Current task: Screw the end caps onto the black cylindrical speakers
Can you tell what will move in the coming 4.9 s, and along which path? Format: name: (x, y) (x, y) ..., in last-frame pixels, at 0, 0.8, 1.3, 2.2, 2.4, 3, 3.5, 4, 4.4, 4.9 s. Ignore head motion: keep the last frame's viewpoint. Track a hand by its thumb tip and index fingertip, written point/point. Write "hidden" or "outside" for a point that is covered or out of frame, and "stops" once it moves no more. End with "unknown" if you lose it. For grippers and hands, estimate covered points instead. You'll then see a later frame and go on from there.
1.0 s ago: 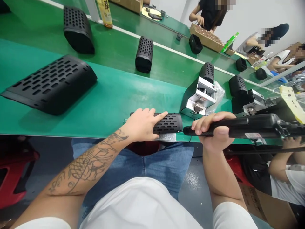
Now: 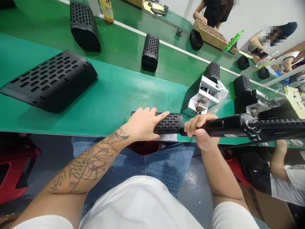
black electric screwdriver: (220, 127) (240, 103) (201, 121) (207, 115) (238, 92) (235, 114) (155, 121) (162, 125) (189, 114) (231, 97)
black perforated cylindrical speaker: (158, 123) (158, 123) (158, 124) (158, 124) (158, 122) (158, 124) (155, 125) (154, 124) (152, 126) (184, 61)
left hand: (158, 135)/(167, 113) (160, 135)/(164, 110) (160, 134)/(162, 113) (162, 135)/(163, 112) (160, 123)/(161, 111) (146, 139)/(142, 110) (149, 139)/(145, 110) (149, 138)/(146, 110) (142, 139)/(141, 114) (178, 80)/(165, 65)
right hand: (195, 132)/(198, 129) (233, 92)/(226, 99) (175, 124)/(182, 123) (185, 118)/(186, 116) (228, 79)/(223, 91) (230, 106)/(217, 106) (125, 140)/(145, 121) (126, 144)/(141, 132) (162, 128)/(166, 113) (220, 88)/(219, 96)

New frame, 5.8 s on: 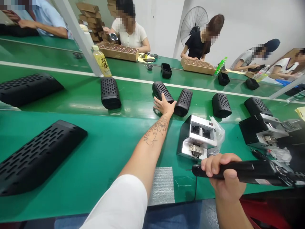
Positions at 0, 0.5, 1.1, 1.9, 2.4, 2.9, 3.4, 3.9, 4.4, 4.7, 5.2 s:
black electric screwdriver: (241, 171) (253, 199) hidden outside outside (229, 155) hidden outside outside outside (229, 155)
black perforated cylindrical speaker: (163, 92) (157, 92) (140, 195) (137, 207) (136, 207) (140, 203) (138, 208) (134, 213) (133, 215) (135, 215) (140, 208)
left hand: (174, 102)/(162, 93) (164, 102)/(152, 93) (119, 200)/(127, 175) (127, 203)/(130, 176) (128, 204)/(130, 177) (131, 205)/(130, 174) (135, 207)/(131, 172) (136, 208)/(133, 172) (136, 208)/(134, 172) (135, 206)/(133, 175) (137, 203)/(134, 174)
right hand: (230, 170)/(221, 165) (243, 192)/(231, 183) unknown

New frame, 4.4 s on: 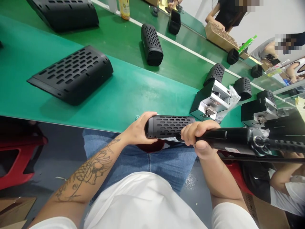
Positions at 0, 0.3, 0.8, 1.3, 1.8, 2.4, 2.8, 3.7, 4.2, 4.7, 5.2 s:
black electric screwdriver: (224, 138) (222, 139) (245, 106) (250, 151) (201, 135) (194, 134) (260, 106) (274, 143) (248, 137) stops
left hand: (155, 139)/(158, 114) (154, 137)/(157, 114) (155, 137)/(158, 114) (158, 139)/(160, 114) (159, 140)/(162, 114) (160, 138)/(161, 113) (165, 162)/(161, 145) (165, 133)/(174, 113) stops
right hand: (197, 146)/(197, 140) (204, 145)/(200, 135) (240, 92)/(236, 100) (251, 157)/(227, 139) (172, 140)/(177, 137) (158, 149)/(167, 139) (258, 90)/(244, 98) (259, 140)/(244, 134) (221, 133)/(223, 135) (220, 136)/(221, 136) (220, 136)/(220, 135)

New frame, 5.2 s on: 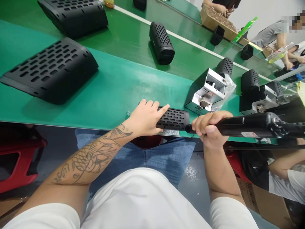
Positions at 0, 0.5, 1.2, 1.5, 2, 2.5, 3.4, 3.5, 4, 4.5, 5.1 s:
black electric screwdriver: (234, 127) (254, 111) (254, 100) (232, 124) (206, 119) (217, 112) (238, 93) (240, 93) (188, 131) (170, 125) (178, 125)
black perforated cylindrical speaker: (163, 118) (162, 118) (161, 119) (161, 119) (161, 119) (161, 119) (163, 119) (163, 119) (161, 120) (161, 120) (157, 122)
left hand: (160, 128)/(166, 106) (160, 129)/(164, 106) (148, 132)/(144, 103) (149, 132)/(146, 103) (150, 132)/(147, 103) (149, 132)/(145, 104) (150, 133)/(147, 105) (151, 133)/(147, 105) (154, 134)/(150, 106) (155, 134)/(152, 106) (148, 135)/(148, 108)
right hand: (206, 127)/(209, 126) (242, 103)/(231, 103) (256, 86)/(242, 91) (230, 140)/(204, 120) (178, 127)/(185, 120) (199, 116)/(193, 112) (234, 78)/(229, 89) (238, 79)/(232, 90) (157, 148)/(163, 126) (133, 135)/(149, 129) (152, 155)/(160, 133)

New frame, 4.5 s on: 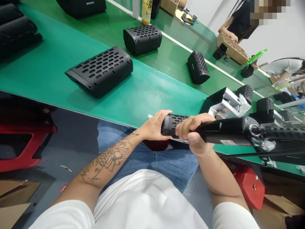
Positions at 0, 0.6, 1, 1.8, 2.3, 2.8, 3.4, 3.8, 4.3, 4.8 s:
black electric screwdriver: (219, 131) (228, 132) (273, 124) (260, 135) (256, 111) (295, 146) (262, 148) (258, 148) (262, 113) (281, 136)
black perforated cylindrical speaker: (182, 126) (180, 126) (187, 58) (196, 59) stops
black perforated cylindrical speaker: (198, 67) (198, 67) (198, 67) (222, 59) (207, 93) (191, 128) (189, 127) stops
left hand: (170, 138)/(173, 112) (164, 138)/(169, 113) (175, 77)/(164, 62) (207, 76)/(195, 67) (158, 109)/(154, 88) (156, 136)/(167, 113) (159, 136)/(167, 115) (159, 137)/(166, 115) (160, 136)/(166, 114) (162, 137)/(168, 115)
right hand: (186, 134)/(191, 132) (212, 151)/(204, 136) (286, 127)/(255, 115) (264, 134)/(247, 129) (260, 103)/(244, 108) outside/(270, 132) (255, 153)/(238, 144) (240, 153)/(232, 146) (259, 101)/(252, 109) (294, 133)/(266, 125)

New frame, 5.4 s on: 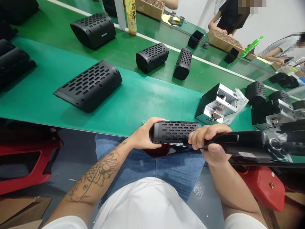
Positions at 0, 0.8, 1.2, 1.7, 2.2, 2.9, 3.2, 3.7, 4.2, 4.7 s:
black electric screwdriver: (236, 143) (262, 105) (251, 110) (230, 152) (201, 138) (217, 134) (259, 102) (279, 117) (255, 136) (244, 128)
black perforated cylindrical speaker: (176, 132) (175, 132) (176, 131) (175, 132) (175, 132) (170, 129) (168, 129) (171, 126) stops
left hand: (160, 145)/(163, 120) (159, 143)/(162, 120) (159, 143)/(161, 119) (162, 145)/(164, 119) (163, 145)/(165, 120) (164, 146)/(155, 125) (169, 176)/(182, 165) (171, 136)/(179, 118) (174, 137)/(181, 117) (174, 137)/(180, 118)
right hand: (209, 147)/(207, 143) (251, 93)/(247, 101) (246, 98)/(245, 105) (199, 160)/(195, 144) (165, 147)/(173, 141) (188, 144)/(186, 134) (255, 86)/(249, 97) (262, 105)/(256, 110) (236, 131)/(232, 132) (215, 126)/(216, 131)

